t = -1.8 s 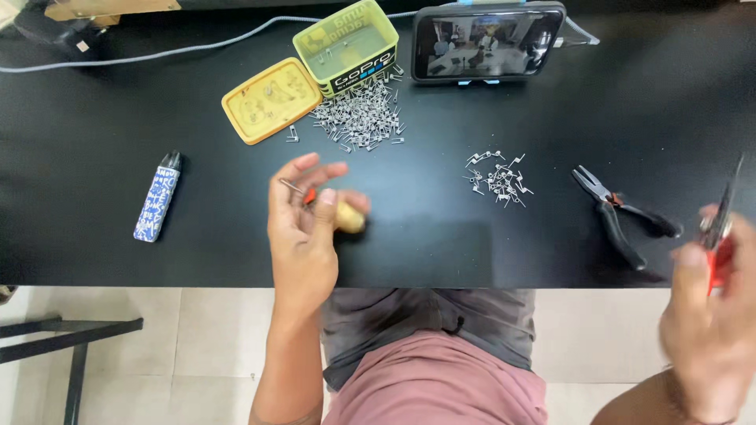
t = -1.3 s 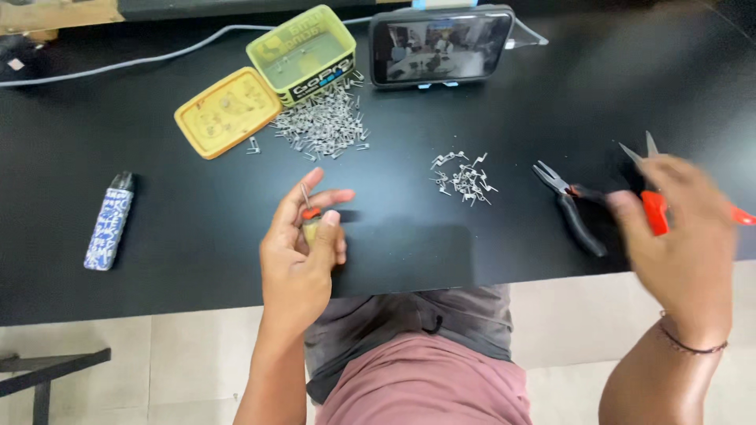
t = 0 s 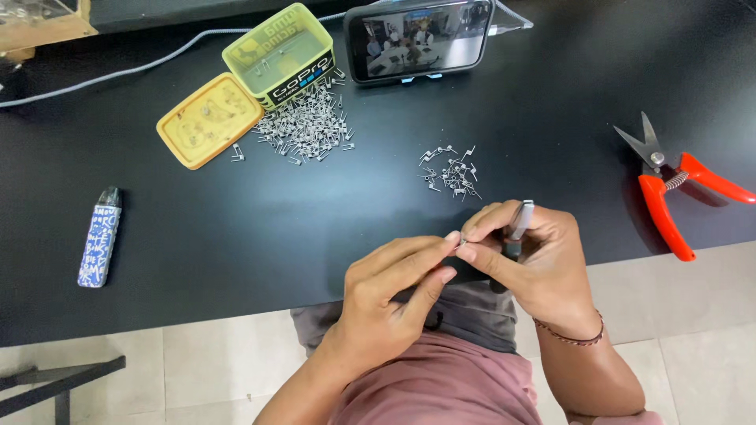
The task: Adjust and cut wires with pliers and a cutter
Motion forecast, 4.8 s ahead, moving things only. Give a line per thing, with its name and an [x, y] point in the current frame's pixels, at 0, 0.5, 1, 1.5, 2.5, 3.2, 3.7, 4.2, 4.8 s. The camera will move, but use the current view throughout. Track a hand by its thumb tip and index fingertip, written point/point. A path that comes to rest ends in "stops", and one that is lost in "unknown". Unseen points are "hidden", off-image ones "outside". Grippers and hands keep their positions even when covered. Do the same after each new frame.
black-handled pliers: [513, 244] [464, 251] [455, 253] [462, 250] [474, 249] [474, 253] [474, 257] [472, 258] [482, 277]
wooden-handled rod tool with red collar: [402, 295] [368, 255] [367, 258] [384, 236] hidden [386, 253] [384, 261] [380, 262] [378, 290]
small wire coil: [462, 242] [401, 221] [401, 225] [406, 210] [420, 217] [423, 224] [421, 233] [419, 236] [418, 253]
left hand: [450, 270]/[456, 243] [397, 240]/[403, 219] [397, 242]/[401, 220] [396, 223]/[395, 216] [407, 233]/[410, 220] [409, 242]/[412, 223] [405, 240]/[423, 215] [412, 240]/[425, 234] [402, 257]/[407, 245]
right hand: [455, 250]/[471, 245] [450, 266]/[441, 232] [433, 260]/[428, 227] [449, 258]/[439, 228] [457, 253]/[449, 226] [456, 255]/[447, 229] [454, 256]/[445, 232] [451, 260]/[443, 237] [467, 281]/[461, 247]

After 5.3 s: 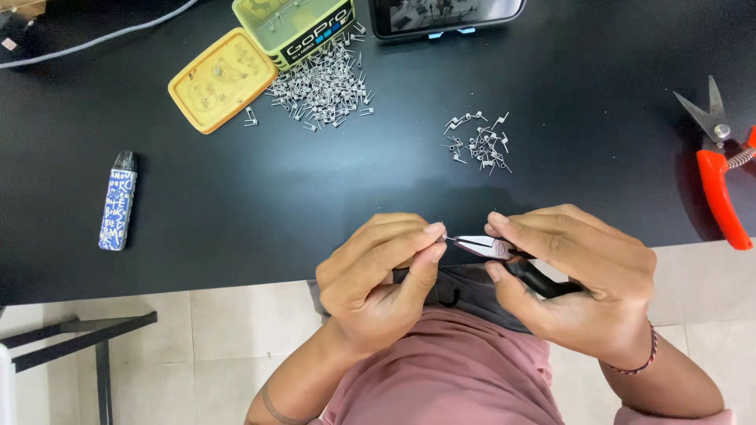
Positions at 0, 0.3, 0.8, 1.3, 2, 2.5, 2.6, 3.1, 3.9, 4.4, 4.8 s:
black-handled pliers: [514, 255] [513, 252] [513, 252] [515, 251] [503, 253] [496, 251] [496, 249] [482, 228] [485, 272] [485, 264] [478, 265]
wooden-handled rod tool with red collar: [401, 260] [405, 255] [405, 262] [399, 258] [390, 252] [391, 252] [391, 251] [392, 253] [375, 245] [383, 244] [380, 241]
small wire coil: [444, 237] [444, 241] [443, 246] [446, 248] [433, 240] [436, 241] [437, 238] [437, 231] [420, 246] [429, 242] [427, 237]
left hand: [435, 240]/[431, 233] [436, 246]/[431, 232] [434, 246]/[428, 249] [431, 251]/[424, 252] [423, 242]/[430, 237] [430, 242]/[434, 239] [426, 241]/[433, 236] [428, 235]/[431, 225] [410, 245]/[413, 240] [422, 238]/[423, 236] [420, 235]/[419, 231]
right hand: [494, 251]/[495, 226] [490, 243]/[488, 226] [491, 244]/[483, 226] [492, 238]/[485, 222] [478, 256]/[477, 227] [470, 256]/[468, 227] [470, 255]/[466, 225] [444, 236]/[451, 216] [473, 264]/[475, 243] [476, 247]/[469, 242] [464, 252]/[461, 241]

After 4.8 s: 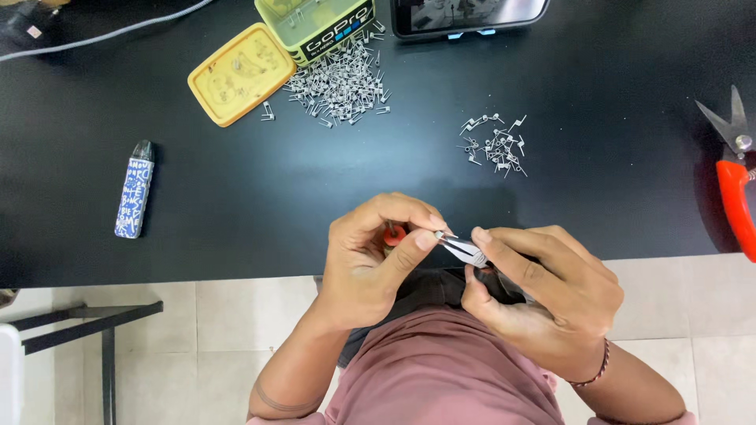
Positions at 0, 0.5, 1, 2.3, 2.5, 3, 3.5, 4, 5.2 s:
black-handled pliers: [490, 264] [513, 253] [555, 185] [517, 234] [503, 234] [504, 231] [508, 230] stops
wooden-handled rod tool with red collar: [393, 236] [366, 216] [364, 197] [409, 227] [404, 231] [409, 227] [421, 211] [419, 239] [417, 230]
small wire coil: [439, 235] [418, 191] hidden hidden hidden hidden hidden hidden hidden
left hand: [433, 232]/[432, 228] [413, 201]/[415, 195] [362, 181]/[347, 131] [442, 212]/[453, 189] [435, 215]/[444, 194] [450, 215]/[456, 191] [439, 192]/[437, 178] [435, 213]/[455, 200] [444, 223]/[447, 199]
right hand: [476, 251]/[474, 240] [495, 244]/[505, 228] [545, 188]/[551, 182] [497, 243]/[483, 204] [477, 238]/[479, 199] [479, 237]/[477, 201] [489, 234]/[481, 200] [489, 234]/[483, 204] [493, 233]/[485, 206]

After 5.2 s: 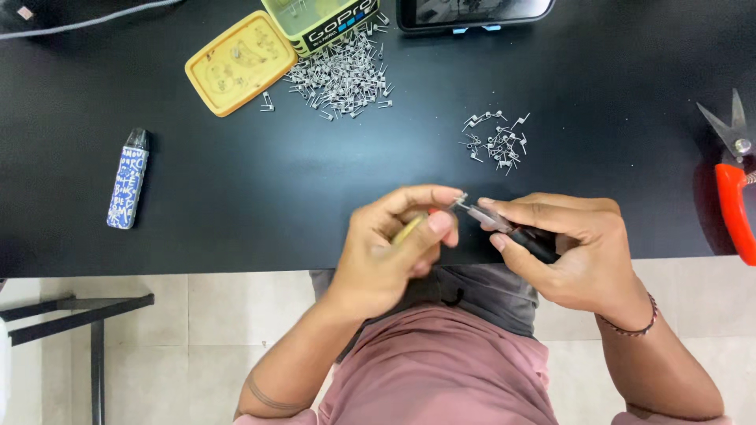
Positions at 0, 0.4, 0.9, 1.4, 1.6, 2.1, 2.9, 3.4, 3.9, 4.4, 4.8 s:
black-handled pliers: [512, 230] [515, 231] [509, 234] [525, 260] [526, 266] [515, 267] [526, 275] [520, 261] [525, 261] [505, 265] [504, 257]
wooden-handled rod tool with red collar: [417, 226] [417, 233] [414, 235] [411, 259] hidden hidden hidden hidden [416, 290] [410, 274] [406, 261]
small wire coil: [461, 198] [464, 204] [458, 209] [456, 230] [460, 242] [458, 239] [462, 253] [453, 254] [452, 259] [444, 252] [447, 245]
left hand: [444, 219]/[448, 195] [443, 212]/[461, 179] [448, 211]/[465, 205] [446, 224]/[453, 217] [450, 237]/[460, 232] [449, 236]/[454, 227] [455, 253]/[455, 244] [444, 261]/[439, 257] [437, 267]/[437, 252] [432, 244]/[437, 245] [433, 245]/[444, 243]
right hand: [493, 230]/[485, 203] [495, 232]/[484, 206] [491, 237]/[479, 211] [505, 254]/[501, 222] [515, 252]/[512, 231] [506, 252]/[502, 234] [515, 255]/[511, 238] [496, 246]/[498, 231] [501, 265]/[488, 240] [497, 248]/[488, 234] [484, 241]/[479, 229]

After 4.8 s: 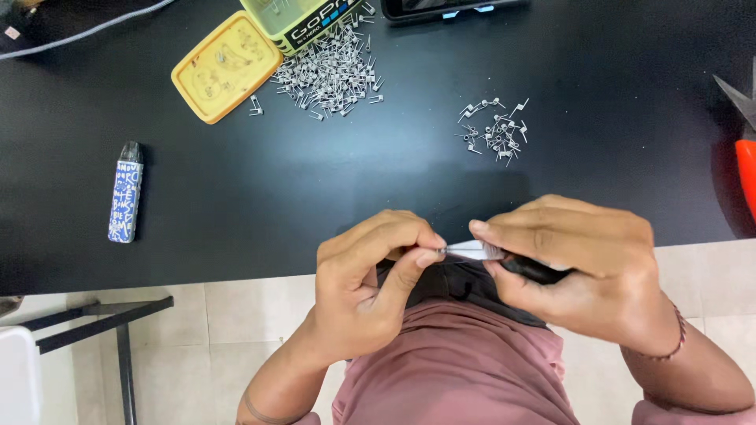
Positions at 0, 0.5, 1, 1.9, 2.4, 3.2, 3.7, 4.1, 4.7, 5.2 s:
red-handled cutter: [750, 142] [750, 142] [750, 142] [750, 142] [750, 142] [750, 142] outside [511, 330] [470, 314] [468, 302]
black-handled pliers: [508, 255] [492, 228] [489, 235] [490, 271] [492, 264] [617, 148] stops
wooden-handled rod tool with red collar: [400, 269] [395, 254] [385, 257] [380, 252] [385, 246] [377, 264] [376, 279] [395, 283] [395, 278] [394, 273]
small wire coil: [443, 250] [446, 231] [456, 252] [442, 245] [447, 237] [427, 246] [409, 254] [431, 255] [433, 250] [434, 247]
left hand: [426, 253]/[438, 249] [435, 230]/[440, 227] [446, 247]/[455, 243] [433, 242]/[432, 237] [434, 233]/[439, 229] [420, 247]/[420, 247] [400, 254]/[391, 252] [418, 257]/[416, 253] [420, 259]/[414, 251] [418, 253]/[416, 248]
right hand: [483, 243]/[477, 231] [457, 238]/[463, 218] [459, 255]/[468, 236] [477, 252]/[475, 243] [483, 244]/[482, 236] [613, 153]/[630, 118] outside [530, 339]/[465, 279] [471, 328]/[434, 274] [470, 313]/[439, 283]

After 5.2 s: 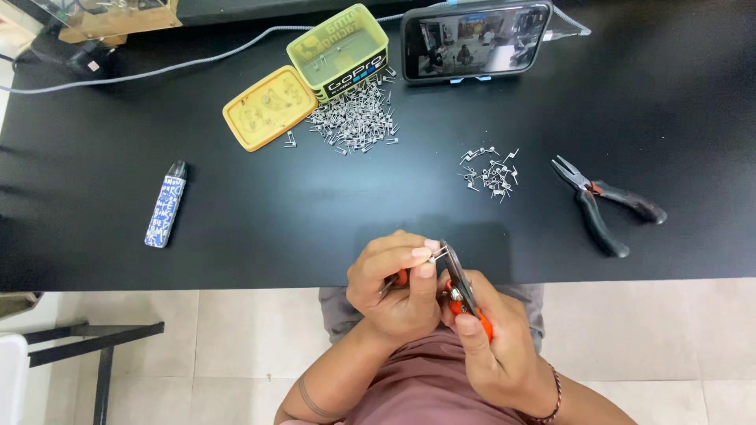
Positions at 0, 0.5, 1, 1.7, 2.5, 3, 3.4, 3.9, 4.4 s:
red-handled cutter: [462, 296] [544, 289] [624, 246] [715, 197] stops
black-handled pliers: [593, 194] [593, 194] [593, 194] [574, 192] [564, 241] [527, 258] [502, 257] stops
wooden-handled rod tool with red collar: [400, 277] [324, 214] [314, 218] [350, 221] [464, 260] [428, 251] [409, 252] [416, 252] [419, 250]
small wire coil: hidden hidden hidden hidden [500, 229] [467, 224] [446, 223] [455, 224] [457, 224]
left hand: [421, 262]/[420, 258] [348, 186]/[302, 139] [321, 206]/[309, 178] [375, 215]/[363, 182] [481, 259]/[491, 228] [461, 241]/[470, 219] [441, 238]/[449, 220] [446, 240]/[456, 219] [449, 238]/[457, 218]
right hand: [463, 317]/[438, 297] [554, 315]/[505, 270] unknown

